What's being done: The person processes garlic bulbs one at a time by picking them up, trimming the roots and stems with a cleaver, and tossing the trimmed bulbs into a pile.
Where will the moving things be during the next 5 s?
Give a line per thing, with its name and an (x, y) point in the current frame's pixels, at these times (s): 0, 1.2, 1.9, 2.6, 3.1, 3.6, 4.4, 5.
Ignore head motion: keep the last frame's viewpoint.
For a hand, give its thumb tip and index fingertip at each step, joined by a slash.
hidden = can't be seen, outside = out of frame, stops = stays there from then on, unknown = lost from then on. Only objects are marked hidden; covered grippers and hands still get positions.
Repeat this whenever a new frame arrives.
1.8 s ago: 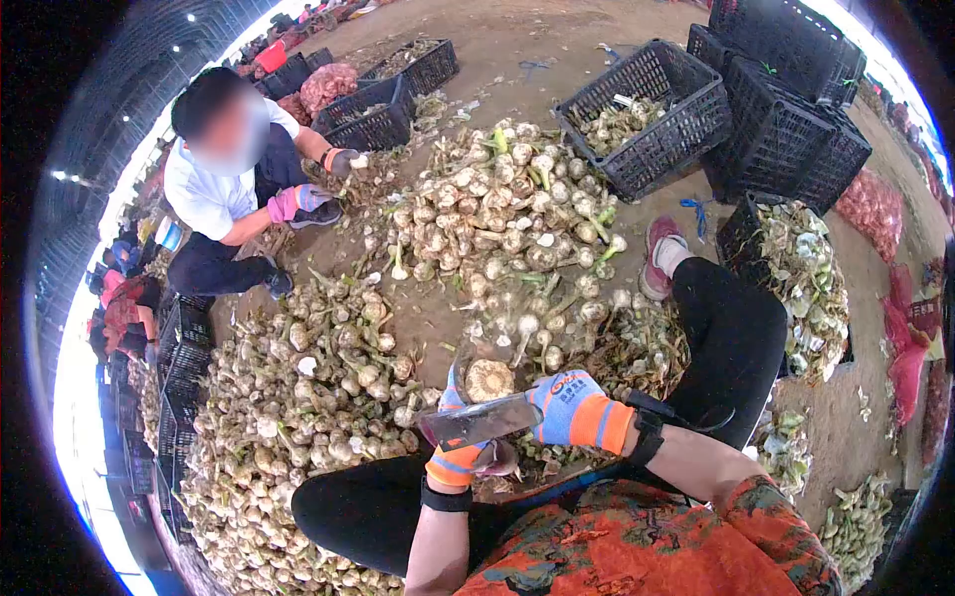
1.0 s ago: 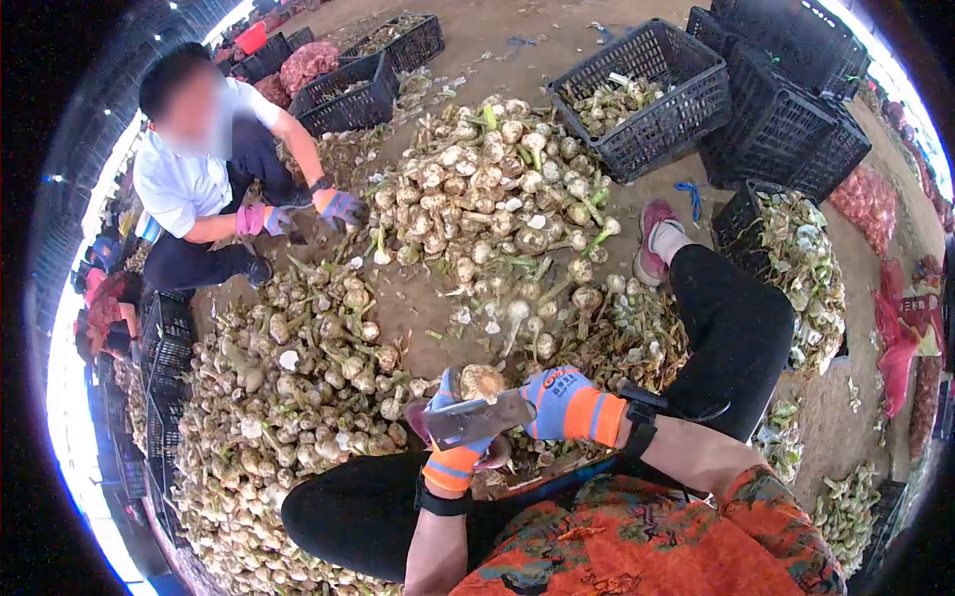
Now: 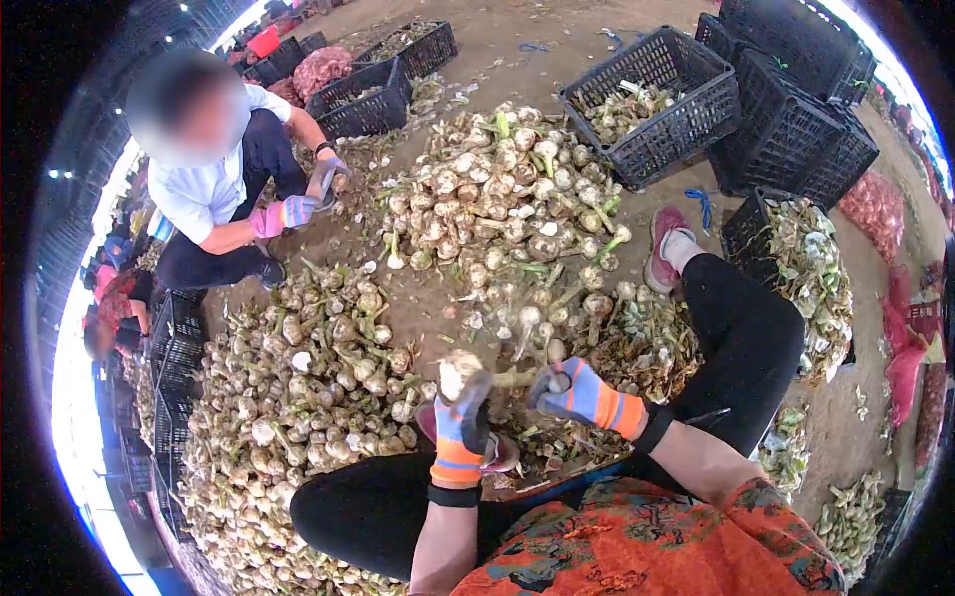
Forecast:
steel cleaver: (549, 372) (539, 374) (649, 275) (598, 341) (509, 423) (502, 414) (498, 412) (574, 311)
garlic bulb: hidden hidden hidden (444, 378) (494, 378) (506, 378) (506, 378) (512, 390)
left hand: (479, 386)/(474, 366) (431, 375)/(445, 362) (513, 330)/(488, 317) (429, 376)/(450, 362) (469, 373)/(483, 358) (510, 384)/(504, 369) (490, 382)/(495, 367) (532, 396)/(504, 372)
right hand: (540, 389)/(536, 386) (517, 422)/(512, 414) (598, 339)/(600, 338) (572, 382)/(565, 381) (570, 427)/(569, 398) (557, 419)/(562, 395) (549, 419)/(549, 396) (573, 347)/(584, 338)

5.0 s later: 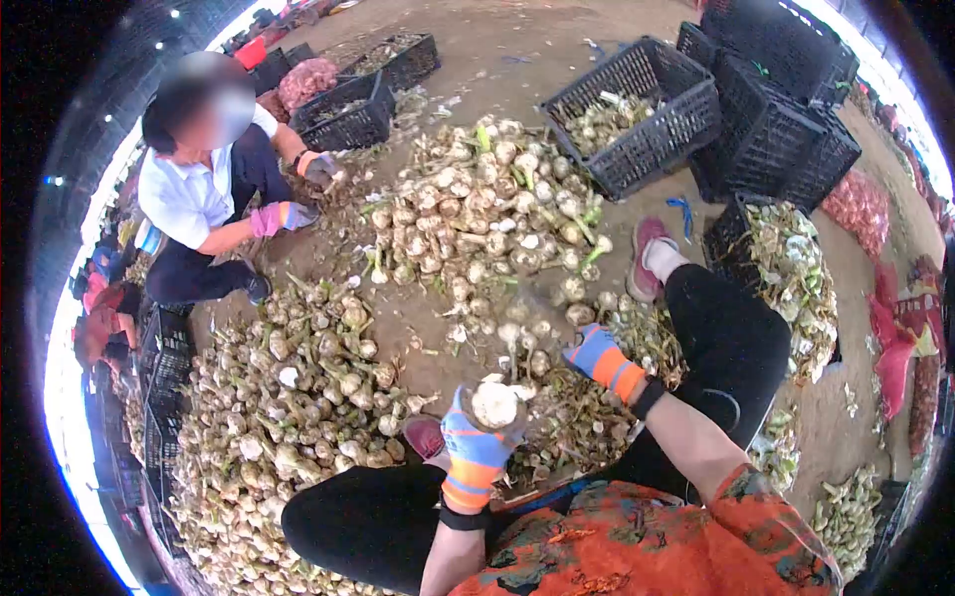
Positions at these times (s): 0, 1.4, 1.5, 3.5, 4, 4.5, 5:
steel cleaver: (555, 323) (669, 271) (661, 273) (555, 298) (488, 410) (635, 274) (561, 354)
garlic bulb: (494, 402) (358, 377) hidden hidden hidden hidden hidden
garlic bulb: (509, 334) (509, 334) (509, 334) (464, 398) (449, 384) hidden hidden
garlic bulb: (539, 362) (539, 362) (539, 362) (539, 362) (539, 362) (539, 362) (515, 376)
left hand: (514, 408)/(486, 386) (373, 375)/(385, 363) (489, 371)/(477, 363) (486, 400)/(464, 383) (465, 392)/(474, 387) (497, 388)/(482, 375) (510, 376)/(514, 360)
right hand: (555, 359)/(566, 350) (609, 322)/(612, 331) (597, 331)/(601, 334) (555, 347)/(564, 336) (512, 415)/(516, 402) (589, 333)/(594, 328) (541, 364)/(532, 350)

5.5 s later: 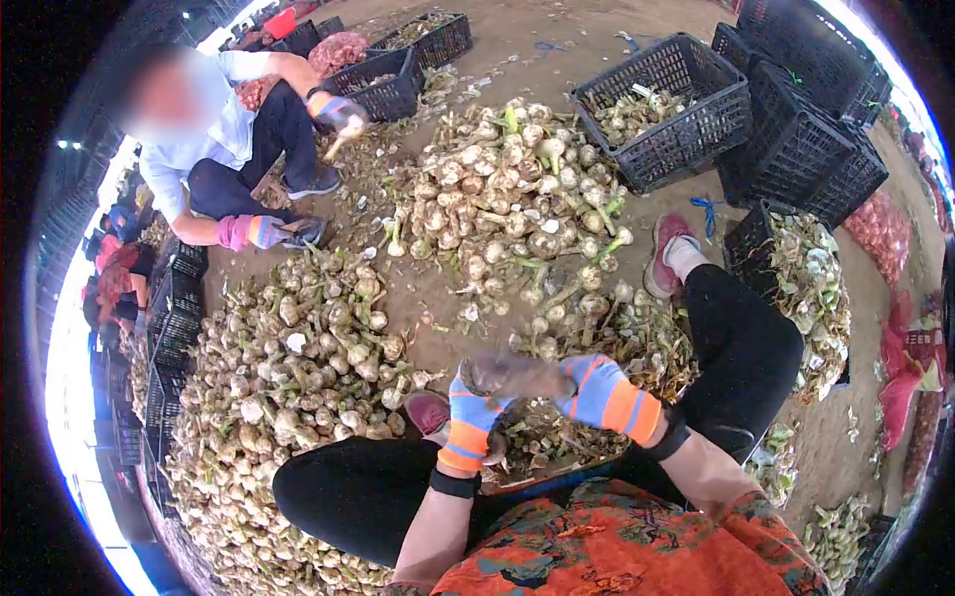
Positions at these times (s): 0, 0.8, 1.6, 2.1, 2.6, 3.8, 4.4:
steel cleaver: (515, 377) (520, 385) (558, 360) (667, 271) (707, 263) (533, 358) (490, 413)
garlic bulb: (485, 375) (504, 381) (445, 364) hidden hidden hidden hidden
garlic bulb: hidden hidden hidden hidden (504, 246) hidden (501, 377)
left hand: (494, 376)/(492, 358) (532, 396)/(504, 367) (441, 362)/(451, 352) (535, 344)/(521, 331) (521, 277)/(509, 261) (494, 345)/(500, 328) (496, 377)/(502, 362)
right hand: (554, 392)/(559, 375) (563, 398)/(565, 380) (565, 363)/(572, 358) (614, 318)/(613, 321) (635, 313)/(633, 307) (569, 382)/(577, 364) (546, 426)/(549, 401)

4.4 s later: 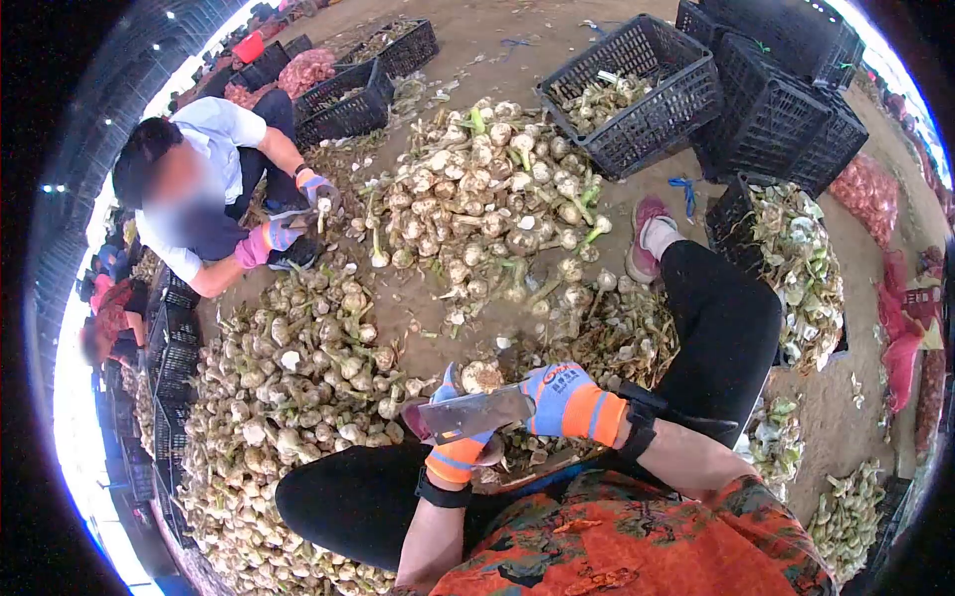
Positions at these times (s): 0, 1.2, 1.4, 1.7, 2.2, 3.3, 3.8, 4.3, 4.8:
steel cleaver: (475, 414) (499, 373) (615, 266) (606, 259) (500, 352) (536, 299) (493, 369) (468, 420) (472, 415)
garlic bulb: (480, 378) (443, 373) (285, 381) hidden hidden hidden hidden hidden hidden
garlic bulb: hidden hidden hidden hidden (463, 321) (470, 396) (454, 371) (476, 380) (479, 383)
left hand: (475, 379)/(481, 364) (462, 377)/(463, 363) (316, 387)/(319, 371) (458, 297)/(437, 285) (474, 327)/(465, 310) (494, 402)/(472, 369) (475, 379)/(460, 358) (478, 390)/(468, 360) (471, 390)/(480, 373)
right hand: (530, 423)/(533, 397) (524, 377)/(525, 373) (575, 310)/(575, 314) (560, 314)/(559, 316) (543, 370)/(545, 353) (546, 346)/(556, 335) (518, 390)/(523, 382) (528, 418)/(527, 395) (532, 412)/(529, 388)

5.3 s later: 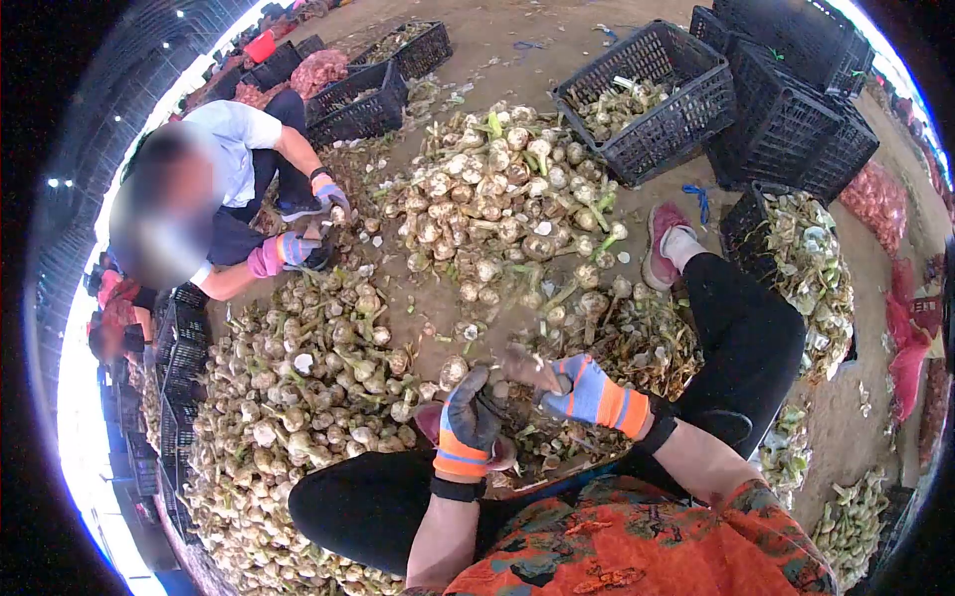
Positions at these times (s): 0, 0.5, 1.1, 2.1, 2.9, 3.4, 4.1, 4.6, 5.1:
steel cleaver: (528, 370) (500, 401) (641, 267) (481, 429) (536, 320) (494, 388) (626, 275) (616, 275) (496, 418)
garlic bulb: (455, 374) (477, 373) hidden hidden hidden hidden hidden hidden hidden
garlic bulb: hidden hidden hidden (488, 388) (481, 397) (439, 376) hidden hidden hidden
garlic bulb: hidden hidden hidden hidden hidden hidden hidden (452, 318) (475, 387)
left hand: (485, 378)/(490, 366) (506, 396)/(502, 386) (467, 290)/(471, 294) (462, 385)/(477, 372) (497, 401)/(478, 382) (459, 374)/(470, 371) (438, 315)/(436, 305) (436, 307)/(444, 300) (477, 388)/(475, 369)
right hand: (542, 398)/(549, 389) (533, 390)/(539, 378) (584, 326)/(585, 327) (541, 436)/(542, 410) (549, 373)/(559, 356) (516, 410)/(512, 398) (580, 338)/(586, 347) (577, 333)/(572, 328) (544, 423)/(547, 401)

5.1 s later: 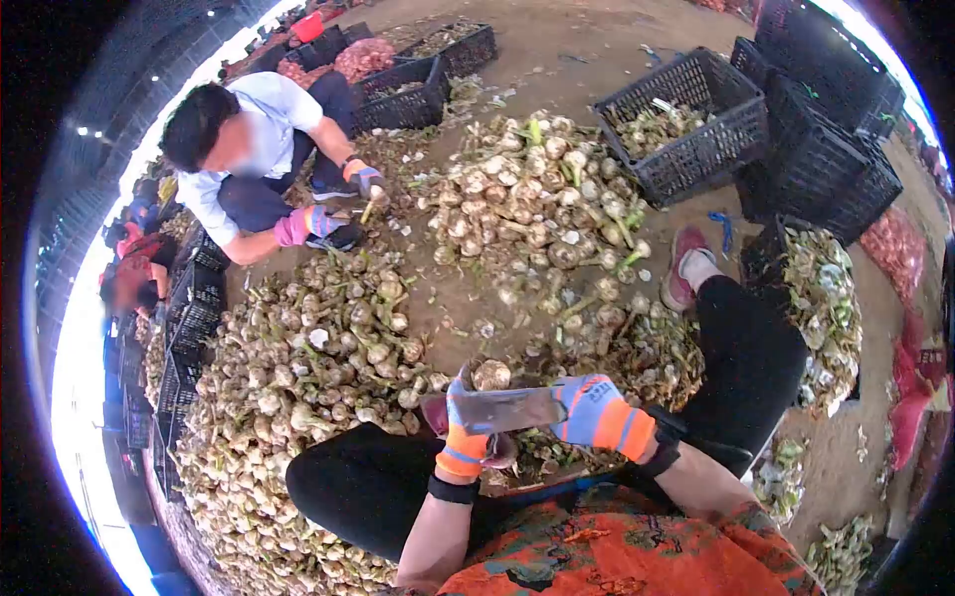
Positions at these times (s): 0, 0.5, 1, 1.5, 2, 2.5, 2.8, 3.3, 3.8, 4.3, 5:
steel cleaver: (507, 410) (491, 414) (574, 301) (508, 385) (494, 402) (494, 398) (552, 320) (524, 359) (645, 284) (524, 366) (497, 409)
garlic bulb: (491, 377) (510, 381) (499, 387) (498, 373) (506, 372) (509, 374) (484, 374) (466, 365) hidden hidden hidden
garlic bulb: hidden hidden hidden hidden hidden hidden hidden hidden (507, 308) (498, 327) (506, 375)
left hand: (493, 378)/(493, 361) (499, 374)/(505, 376) (515, 391)/(486, 366) (520, 384)/(509, 362) (485, 366)/(497, 360) (521, 389)/(496, 368) (505, 375)/(487, 357) (460, 373)/(472, 365) (504, 315)/(492, 309) (478, 318)/(496, 311) (502, 374)/(505, 360)
right hand: (554, 419)/(559, 400) (542, 424)/(546, 405) (576, 346)/(584, 336) (540, 406)/(544, 392) (544, 417)/(549, 396) (544, 418)/(551, 396) (568, 363)/(578, 350) (550, 382)/(557, 375) (595, 330)/(593, 327) (562, 379)/(565, 364) (546, 421)/(553, 399)

